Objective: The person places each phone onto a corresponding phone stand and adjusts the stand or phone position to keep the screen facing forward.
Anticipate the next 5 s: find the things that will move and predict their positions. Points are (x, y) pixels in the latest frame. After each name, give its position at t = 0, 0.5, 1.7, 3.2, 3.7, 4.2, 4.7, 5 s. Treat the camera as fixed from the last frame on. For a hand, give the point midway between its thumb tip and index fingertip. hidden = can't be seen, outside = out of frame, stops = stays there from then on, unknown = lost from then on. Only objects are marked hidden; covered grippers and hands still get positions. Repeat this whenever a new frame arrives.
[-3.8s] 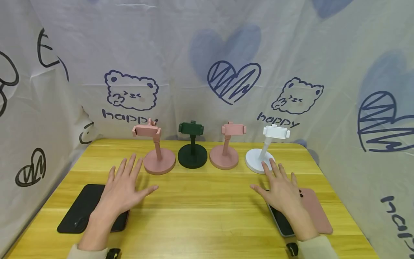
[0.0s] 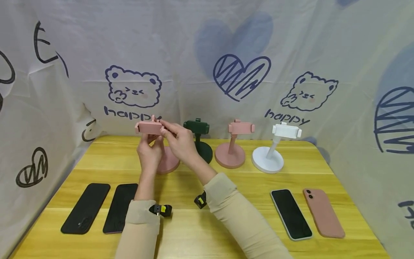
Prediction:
black phone: (86, 208) (86, 208) (86, 208) (89, 207) (94, 195) (102, 177) (114, 160) (128, 155)
left hand: (159, 127) (156, 131) (111, 156) (101, 198) (102, 185) (110, 170) (120, 156) (132, 151)
right hand: (163, 125) (162, 125) (162, 126) (163, 126) (162, 126) (163, 127) (167, 132) (170, 136)

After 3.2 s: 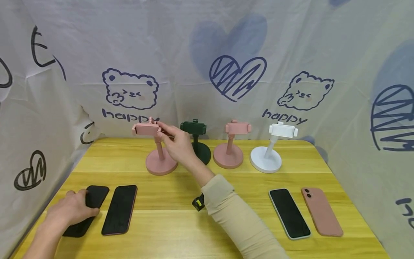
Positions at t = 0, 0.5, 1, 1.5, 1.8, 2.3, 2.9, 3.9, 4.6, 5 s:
black phone: (87, 209) (91, 197) (99, 179) (109, 161) (123, 156) (155, 155) (174, 153) (177, 154) (175, 155) (179, 156)
pink phone stand: (159, 148) (157, 148) (155, 149) (147, 142) stops
left hand: (99, 200) (100, 187) (108, 172) (118, 158) (129, 153) (160, 155) (181, 154) (172, 149) (170, 151) (173, 154)
right hand: (160, 127) (159, 128) (161, 128) (164, 133) (167, 137) (179, 144) (194, 148) (195, 154) (204, 142) (197, 151)

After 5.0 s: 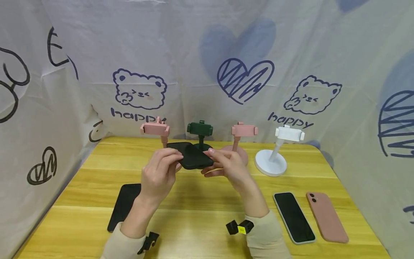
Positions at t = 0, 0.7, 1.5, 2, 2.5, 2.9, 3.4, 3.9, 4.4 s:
black phone: (190, 155) (193, 156) (198, 140) (195, 141) (200, 147) (202, 150) (199, 144) (192, 125) (180, 108)
left hand: (181, 154) (186, 158) (180, 147) (184, 150) (185, 152) (187, 154) (176, 144) (138, 123) (146, 125)
right hand: (204, 152) (205, 152) (209, 144) (207, 145) (207, 148) (205, 150) (202, 145) (195, 129) (184, 112)

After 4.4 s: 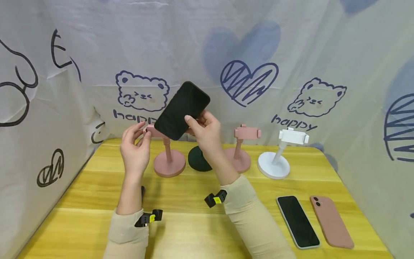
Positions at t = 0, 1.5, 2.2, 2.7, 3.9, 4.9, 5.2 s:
black phone: (182, 111) (165, 111) (166, 111) (166, 111) (164, 112) (153, 116) (153, 116)
right hand: (187, 115) (170, 119) (172, 120) (173, 120) (170, 118) (162, 117) (164, 101)

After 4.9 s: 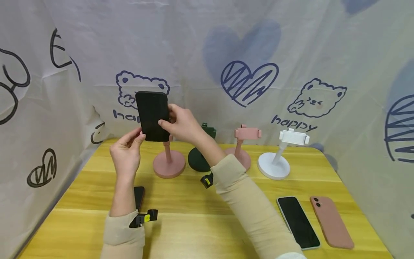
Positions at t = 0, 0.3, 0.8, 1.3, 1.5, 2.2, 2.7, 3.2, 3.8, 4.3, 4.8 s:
black phone: (153, 117) (153, 116) (154, 116) (154, 116) (154, 117) (154, 119) (154, 121) (154, 125) (155, 126) (155, 130) (155, 133)
right hand: (162, 117) (164, 101) (163, 96) (164, 97) (164, 98) (164, 100) (164, 103) (164, 107) (164, 108) (164, 113) (163, 117)

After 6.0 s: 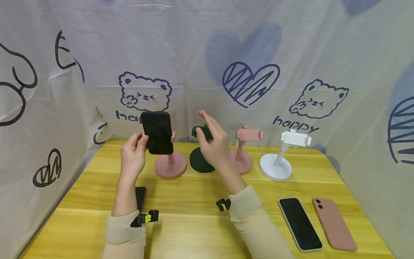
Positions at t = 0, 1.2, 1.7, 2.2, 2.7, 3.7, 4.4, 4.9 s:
left hand: (149, 133) (148, 132) (146, 127) (166, 128) (193, 131) (193, 137) (193, 137) (169, 147)
right hand: (198, 120) (211, 134) (210, 139) stops

